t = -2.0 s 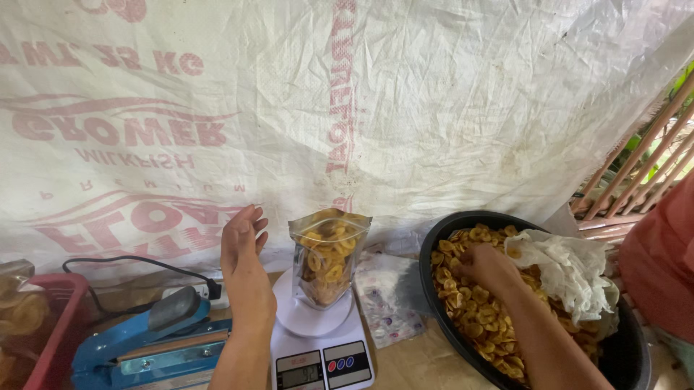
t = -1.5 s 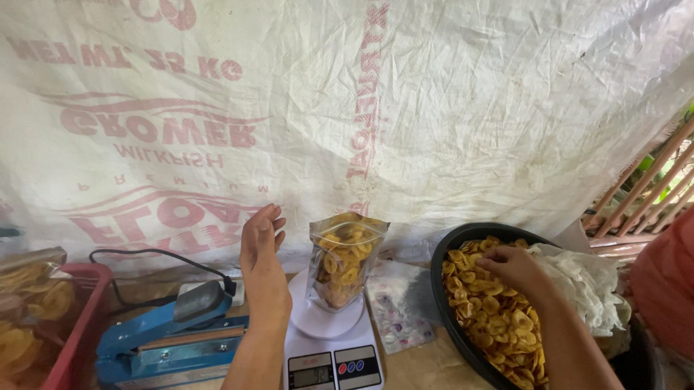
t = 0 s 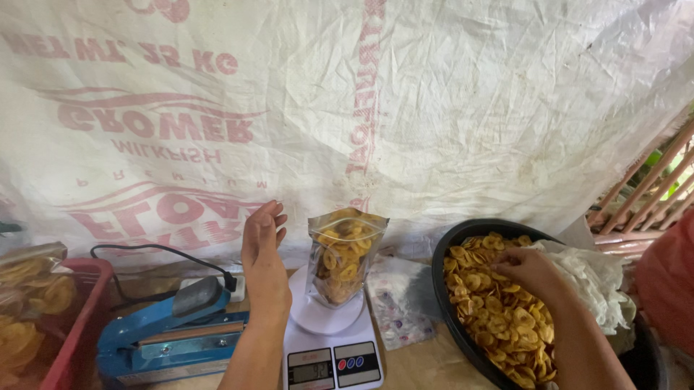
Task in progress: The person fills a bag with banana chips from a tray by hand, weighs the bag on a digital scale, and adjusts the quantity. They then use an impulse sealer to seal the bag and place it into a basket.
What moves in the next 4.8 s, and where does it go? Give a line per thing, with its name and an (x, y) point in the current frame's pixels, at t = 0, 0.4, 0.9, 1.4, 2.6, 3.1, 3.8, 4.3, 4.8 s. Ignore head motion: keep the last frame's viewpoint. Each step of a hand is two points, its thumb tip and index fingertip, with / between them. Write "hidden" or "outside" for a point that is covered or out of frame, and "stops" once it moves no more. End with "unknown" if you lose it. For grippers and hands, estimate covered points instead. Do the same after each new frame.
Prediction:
yellow banana chip: hidden hidden (402, 205) (340, 215) hidden hidden hidden hidden hidden
left hand: (263, 219)/(277, 206) (265, 219)/(278, 206) (285, 222)/(299, 213) (305, 225)/(314, 215) (301, 222)/(309, 212) (314, 233)/(318, 218) (316, 235)/(326, 224) (313, 235)/(309, 211) (312, 235)/(307, 210)
right hand: (494, 268)/(497, 269) (481, 286)/(478, 278) (417, 208)/(412, 203) (337, 213)/(333, 203) (407, 210)/(403, 202) (397, 224)/(393, 215) (372, 247)/(369, 244) (451, 273)/(453, 261) (475, 331)/(467, 294)

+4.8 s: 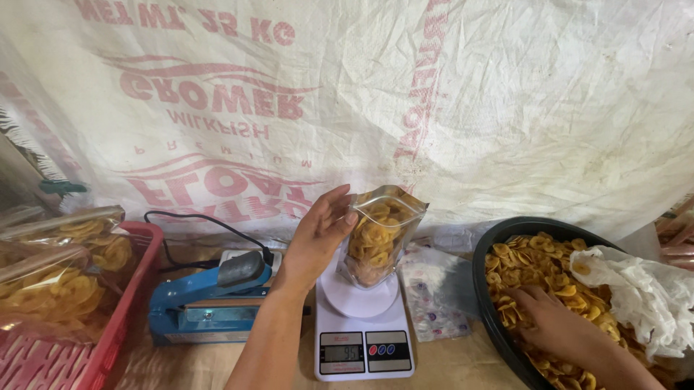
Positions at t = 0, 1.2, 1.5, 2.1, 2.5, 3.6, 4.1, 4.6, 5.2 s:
clear foil zip pouch of banana chips: (378, 237) (392, 247) (397, 244) (406, 247) (406, 241) (403, 241) (384, 255) stops
yellow banana chip: hidden (410, 211) (436, 186) hidden hidden hidden hidden hidden hidden
left hand: (354, 216)/(350, 189) (390, 270)/(358, 193) (396, 274)/(367, 198) (404, 236)/(395, 219) (411, 252)/(409, 234) (396, 245)/(397, 230) (390, 251)/(385, 234) (381, 280)/(375, 223) (378, 276)/(374, 210)
right hand: (517, 331)/(511, 291) (415, 207)/(420, 198) (448, 189)/(447, 183) (410, 290)/(415, 258) (421, 271)/(417, 258) (423, 244)/(421, 229) (397, 258)/(401, 227) (490, 269)/(491, 258) (518, 323)/(515, 299)

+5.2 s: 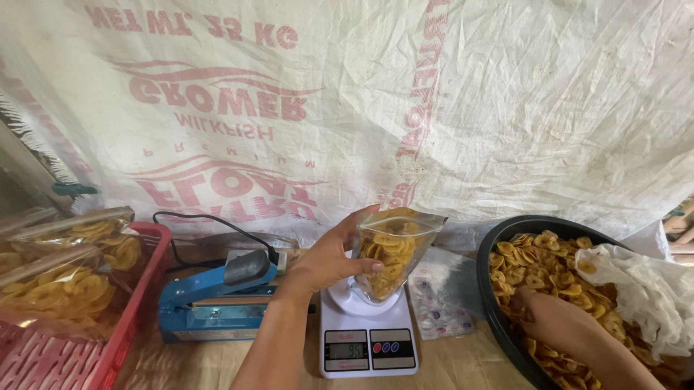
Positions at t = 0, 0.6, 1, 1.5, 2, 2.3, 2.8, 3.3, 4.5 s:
clear foil zip pouch of banana chips: (390, 255) (392, 253) (393, 257) (392, 221) (399, 231) (405, 241) (393, 243) stops
left hand: (382, 273)/(379, 209) (387, 277)/(380, 223) (393, 275)/(384, 247) (393, 230)/(394, 207) (403, 235)/(399, 233) (412, 252)/(402, 233) (393, 267)/(383, 236) (392, 264)/(386, 229) (396, 261)/(390, 225)
right hand: (524, 320)/(521, 297) (490, 258)/(491, 252) (414, 235)/(414, 206) (420, 248)/(424, 233) (420, 255)/(419, 244) (421, 251)/(417, 242) (488, 210)/(487, 192) (527, 293)/(531, 289) (512, 276)/(507, 269)

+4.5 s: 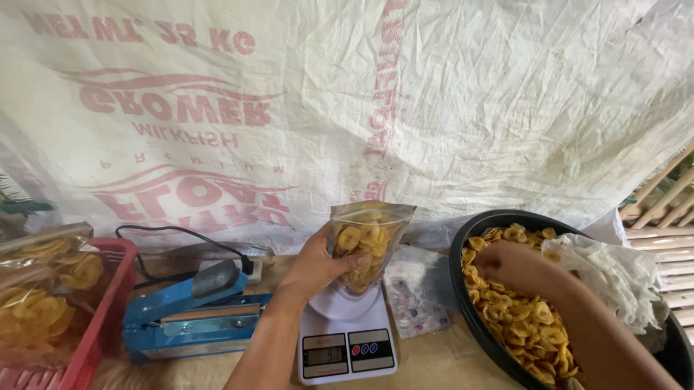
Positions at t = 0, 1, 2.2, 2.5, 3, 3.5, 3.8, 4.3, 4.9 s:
left hand: (367, 262)/(360, 227) (364, 259)/(354, 223) (364, 259)/(352, 218) (364, 259)/(349, 219) (345, 235)/(342, 208) (337, 232)/(339, 204) stops
right hand: (479, 268)/(475, 262) (493, 264)/(502, 268) (379, 201)/(375, 193) (382, 204)/(381, 196) (408, 195)/(405, 190) (488, 309)/(481, 269) (499, 297)/(494, 284) (524, 254)/(516, 240) (515, 243)/(513, 234)

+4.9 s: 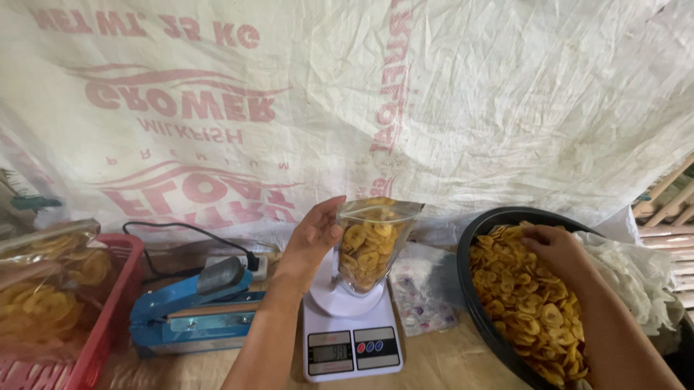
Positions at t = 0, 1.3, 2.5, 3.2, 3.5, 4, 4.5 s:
yellow banana chip: (526, 229) (372, 219) (345, 208) hidden hidden hidden hidden
left hand: (341, 229)/(342, 201) (362, 238)/(363, 211) (334, 220)/(336, 195) (335, 221)/(321, 190) (337, 221)/(324, 190) (336, 220)/(322, 193) (341, 221)/(344, 221)
right hand: (525, 244)/(523, 235) (385, 225)/(377, 208) (394, 190)/(378, 179) (383, 199)/(377, 191) (377, 201)/(369, 194) (435, 197)/(429, 184) (402, 227)/(399, 218)

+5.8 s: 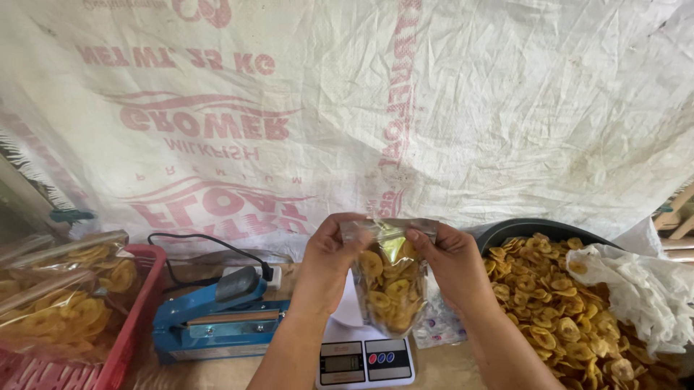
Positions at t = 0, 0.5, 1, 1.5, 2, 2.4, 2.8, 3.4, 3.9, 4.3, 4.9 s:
clear foil zip pouch of banana chips: (390, 276) (380, 277) (384, 281) (385, 284) (388, 280) (390, 277) (393, 268) (381, 232) (374, 228) (369, 227) (361, 326)
left hand: (367, 234)/(365, 219) (379, 241)/(373, 234) (380, 244)/(371, 221) (379, 240)/(372, 220) (372, 240)/(359, 211) (359, 226)/(350, 196) (378, 249)/(353, 211) (353, 230)/(365, 222) (370, 238)/(372, 218) (364, 228)/(363, 208) (351, 292)/(343, 298)
right hand: (412, 235)/(404, 233) (405, 244)/(402, 240) (403, 237)/(396, 237) (408, 241)/(399, 241) (418, 235)/(407, 232) (427, 225)/(413, 224) (426, 219)/(415, 225) (394, 249)/(395, 221) (387, 270)/(400, 224) (394, 277)/(400, 229) (383, 262)/(378, 267)

